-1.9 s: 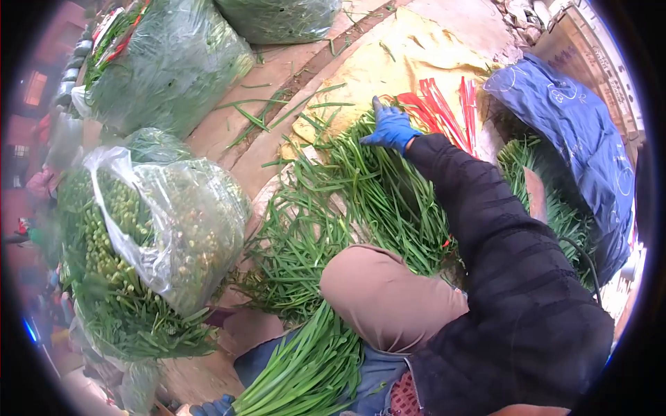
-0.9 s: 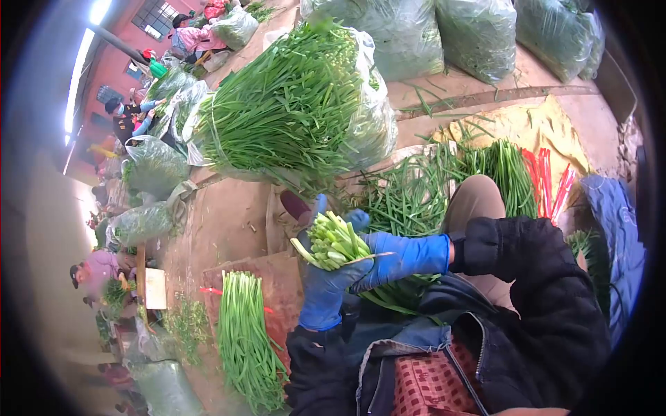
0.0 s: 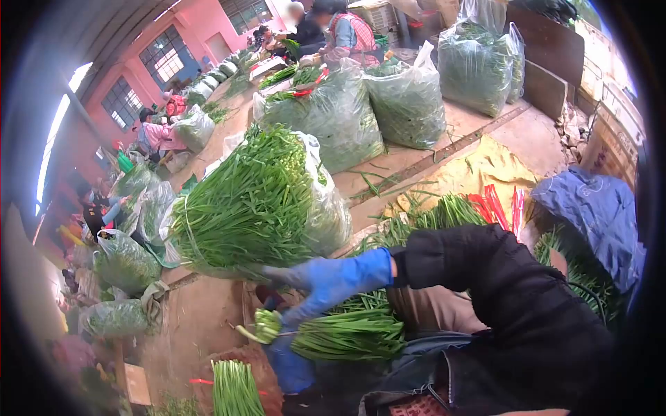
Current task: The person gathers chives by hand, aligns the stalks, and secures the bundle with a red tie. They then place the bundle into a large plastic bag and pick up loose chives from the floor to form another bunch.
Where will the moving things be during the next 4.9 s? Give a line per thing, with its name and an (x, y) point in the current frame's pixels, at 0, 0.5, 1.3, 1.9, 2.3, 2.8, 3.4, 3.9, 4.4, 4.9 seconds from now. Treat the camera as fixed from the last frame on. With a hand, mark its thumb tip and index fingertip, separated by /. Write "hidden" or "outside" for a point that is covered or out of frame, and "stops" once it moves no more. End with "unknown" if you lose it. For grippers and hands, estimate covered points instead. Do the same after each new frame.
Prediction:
bunch of green chives: (328, 335) (297, 327) (351, 346) (351, 342) (367, 343) (378, 342) (347, 341) (299, 261) (346, 246) (290, 295)
left hand: (290, 327)/(276, 305) (234, 354)/(231, 301) (306, 332)/(297, 311) (301, 334)/(290, 313) (302, 334)/(298, 312) (312, 331)/(313, 314) (261, 330)/(247, 305) (250, 267)/(204, 212) (378, 288)/(336, 251) (311, 320)/(303, 300)
right hand: (295, 330)/(275, 279) (303, 349)/(278, 337) (273, 322)/(269, 313) (297, 315)/(296, 308) (309, 325)/(303, 321) (286, 357)/(287, 336) (324, 364)/(287, 307) (297, 293)/(265, 253) (338, 237)/(314, 200) (361, 294)/(343, 276)

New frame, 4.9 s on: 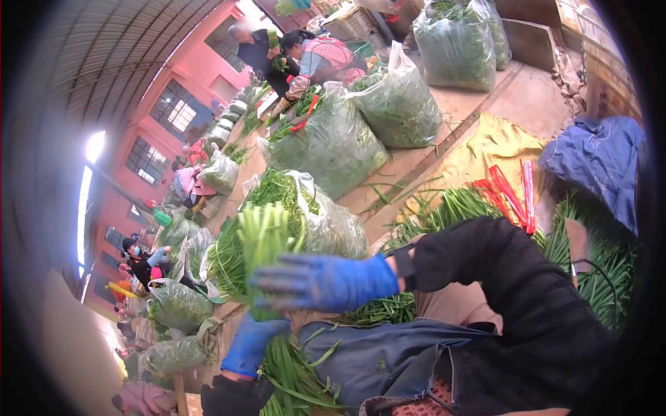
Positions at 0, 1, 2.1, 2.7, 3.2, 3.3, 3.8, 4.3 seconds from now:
bunch of green chives: (271, 307) (265, 318) (301, 328) (324, 314) (336, 306) (336, 307) (336, 309) (334, 312)
left hand: (285, 323)/(283, 310) (264, 312)/(258, 300) (243, 327)/(240, 319) (289, 302)/(287, 306) (297, 290)/(293, 294) (297, 290)/(294, 294) (294, 292)/(291, 295) (291, 295)/(288, 297)
right hand: (299, 304)/(262, 293) (303, 331)/(294, 323) (328, 246)/(325, 234) (415, 190)/(423, 176) (412, 195)/(425, 179) (410, 201)/(422, 188) (406, 197)/(410, 195) (385, 226)/(391, 223)

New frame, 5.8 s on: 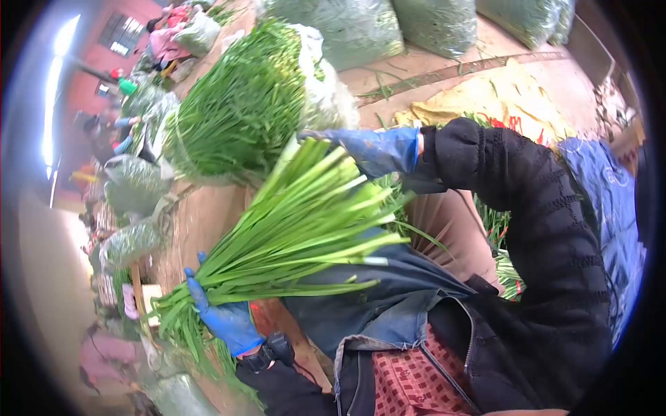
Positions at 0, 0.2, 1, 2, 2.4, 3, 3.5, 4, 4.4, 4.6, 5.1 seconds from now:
bunch of green chives: (265, 250) (244, 261) (249, 281) (248, 287) (256, 284) (252, 282) (250, 282) (248, 283) (233, 277) stops
left hand: (184, 285)/(179, 265) (178, 295)/(176, 274) (205, 311)/(201, 303) (209, 317)/(205, 310) (219, 316)/(217, 308) (212, 315)/(209, 305) (211, 311)/(208, 303) (210, 314)/(205, 304) (193, 305)/(188, 295) stops
right hand: (308, 137)/(297, 163) (300, 161)/(280, 189) (338, 218)/(328, 212) (290, 277)/(289, 267) (315, 202)/(311, 194) (303, 276)/(300, 269) (317, 194)/(323, 199) (314, 268)/(318, 250) (317, 260)/(310, 242) (324, 241)/(314, 225) (308, 244)/(307, 240)

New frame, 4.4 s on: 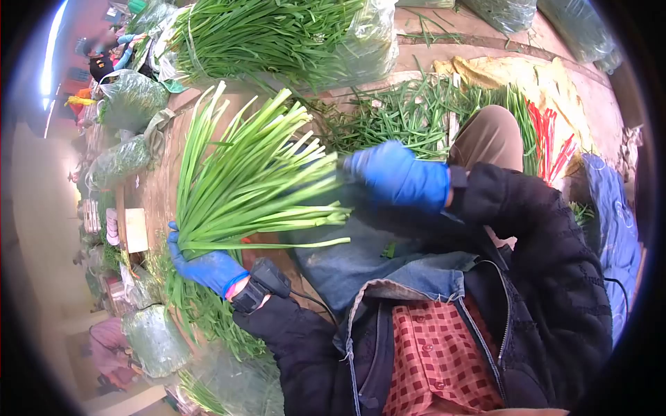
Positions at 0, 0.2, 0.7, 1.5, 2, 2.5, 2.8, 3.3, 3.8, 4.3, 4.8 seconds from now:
bunch of green chives: (229, 203) (230, 206) (229, 205) (229, 203) (223, 206) (230, 205) (226, 216) (237, 208) (231, 226) (229, 222) (236, 234)
left hand: (174, 237)/(169, 224) (172, 242)/(169, 227) (170, 236)/(168, 225) (165, 236)/(162, 225) (165, 247)/(161, 231) (171, 247)/(167, 229) (171, 261)/(166, 241) (180, 248)/(175, 231) (180, 267)/(175, 253) (173, 269)/(170, 263) (182, 278)/(180, 276)
right hand: (349, 193)/(343, 168) (367, 169)/(355, 147) (341, 171)/(340, 165) (336, 228)/(335, 221) (400, 151)/(402, 138) (337, 177)/(330, 177) (403, 126)/(406, 116) (307, 190)/(298, 173) (391, 110)/(396, 114) (319, 192)/(300, 165) (389, 123)/(386, 118)

